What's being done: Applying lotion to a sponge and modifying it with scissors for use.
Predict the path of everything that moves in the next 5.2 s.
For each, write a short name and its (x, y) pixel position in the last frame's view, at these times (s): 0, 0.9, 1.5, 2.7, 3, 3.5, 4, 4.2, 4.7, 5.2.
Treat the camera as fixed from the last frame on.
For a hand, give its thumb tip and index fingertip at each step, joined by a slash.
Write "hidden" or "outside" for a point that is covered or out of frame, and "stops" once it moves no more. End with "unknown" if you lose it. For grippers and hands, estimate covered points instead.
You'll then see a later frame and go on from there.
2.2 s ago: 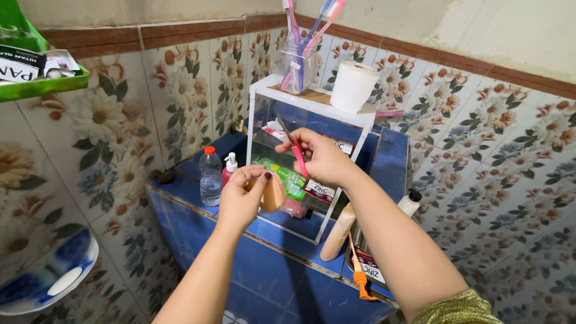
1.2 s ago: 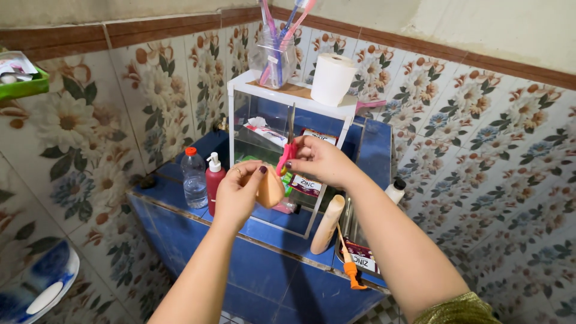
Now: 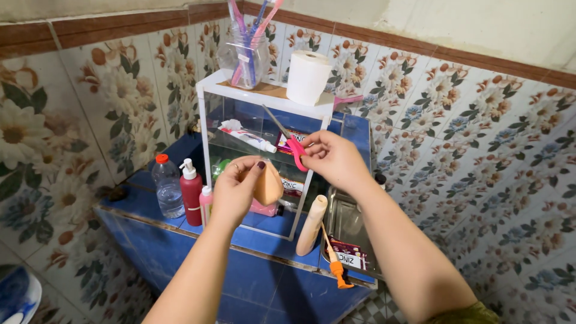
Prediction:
pink-handled scissors: (292, 141) (310, 112) (311, 110) (308, 111) (304, 121) stops
small plastic pouch of peach lotion: (268, 184) (301, 158) (303, 162) (307, 163) (307, 173) (309, 199) (315, 220) (317, 224) (327, 227) (334, 229)
left hand: (260, 165)/(261, 163) (295, 139)/(296, 137) (297, 142)/(297, 140) (300, 141)/(302, 140) (301, 152)/(303, 150) (302, 183)/(303, 178) (311, 203)/(313, 203) (313, 209)/(313, 207) (321, 210)/(323, 211) (330, 215)/(330, 214)
right hand: (303, 159)/(303, 146) (337, 116)/(332, 106) (340, 111)/(335, 107) (342, 125)/(343, 117) (327, 163)/(330, 147) (306, 206)/(307, 182) (302, 233)/(301, 204) (307, 235)/(301, 205) (320, 240)/(311, 212) (326, 235)/(322, 213)

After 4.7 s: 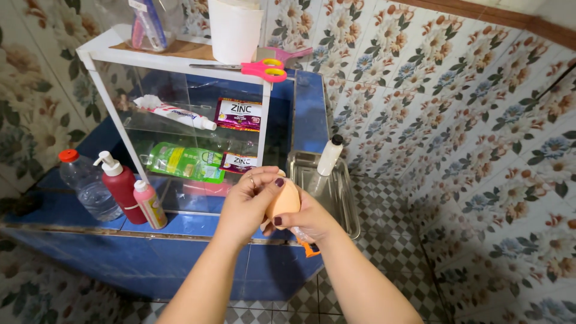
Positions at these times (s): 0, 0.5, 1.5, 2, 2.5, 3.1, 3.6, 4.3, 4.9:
small plastic pouch of peach lotion: (285, 202) (295, 200) (317, 193) (317, 199) (313, 199) (298, 202) (249, 209) (172, 174) (110, 139)
peach lotion bottle: hidden hidden (289, 174) (290, 173) (288, 177) (260, 199) (173, 246) outside outside
left hand: (276, 182)/(280, 182) (288, 185)/(290, 183) (286, 202)/(268, 184) (287, 204)/(275, 191) (283, 207)/(275, 193) (260, 221)/(251, 207) (199, 237)/(189, 218) (109, 247)/(98, 220) (67, 245)/(55, 209)
right hand: (278, 219)/(265, 186) (286, 209)/(280, 182) (311, 201)/(311, 182) (311, 206)/(311, 188) (308, 207)/(308, 190) (293, 212)/(291, 192) (244, 222)/(240, 197) (163, 194)/(153, 161) (97, 162)/(84, 129)

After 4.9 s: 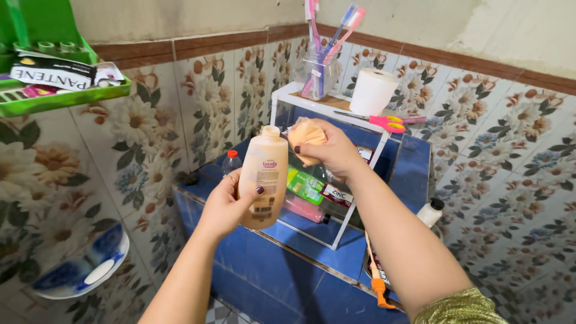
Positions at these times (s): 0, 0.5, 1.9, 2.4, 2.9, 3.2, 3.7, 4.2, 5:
small plastic pouch of peach lotion: (307, 138) (286, 124) (271, 119) (282, 123) (305, 124) (330, 125) (367, 127) (370, 131) (372, 125)
peach lotion bottle: (264, 178) (242, 177) (241, 188) (255, 189) (273, 187) (295, 183) (324, 183) stops
left hand: (260, 190)/(256, 170) (238, 187)/(234, 168) (238, 200)/(233, 178) (252, 200)/(246, 180) (270, 197)/(265, 177) (290, 195)/(288, 175) (320, 192)/(320, 174) stops
right hand: (298, 147)/(295, 130) (277, 138)/(271, 120) (261, 137)/(253, 115) (276, 142)/(266, 122) (299, 143)/(292, 122) (323, 142)/(317, 121) (360, 143)/(355, 121) (366, 148)/(361, 127) (370, 139)/(364, 118)

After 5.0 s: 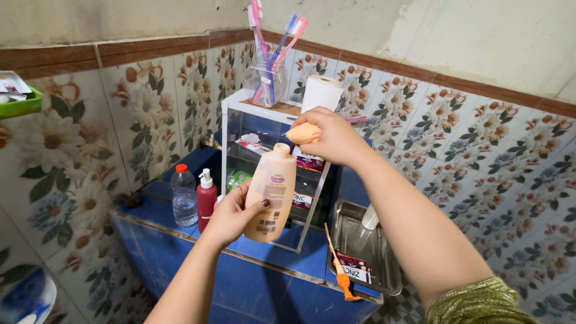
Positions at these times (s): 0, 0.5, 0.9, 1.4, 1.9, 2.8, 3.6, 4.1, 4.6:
right hand: (303, 148)/(296, 129) (305, 149)/(295, 129) (306, 148)/(296, 128) (308, 148)/(297, 127) (308, 147)/(296, 126) (305, 147)/(295, 124) (308, 144)/(296, 123) (308, 142)/(296, 121) (313, 136)/(299, 114)

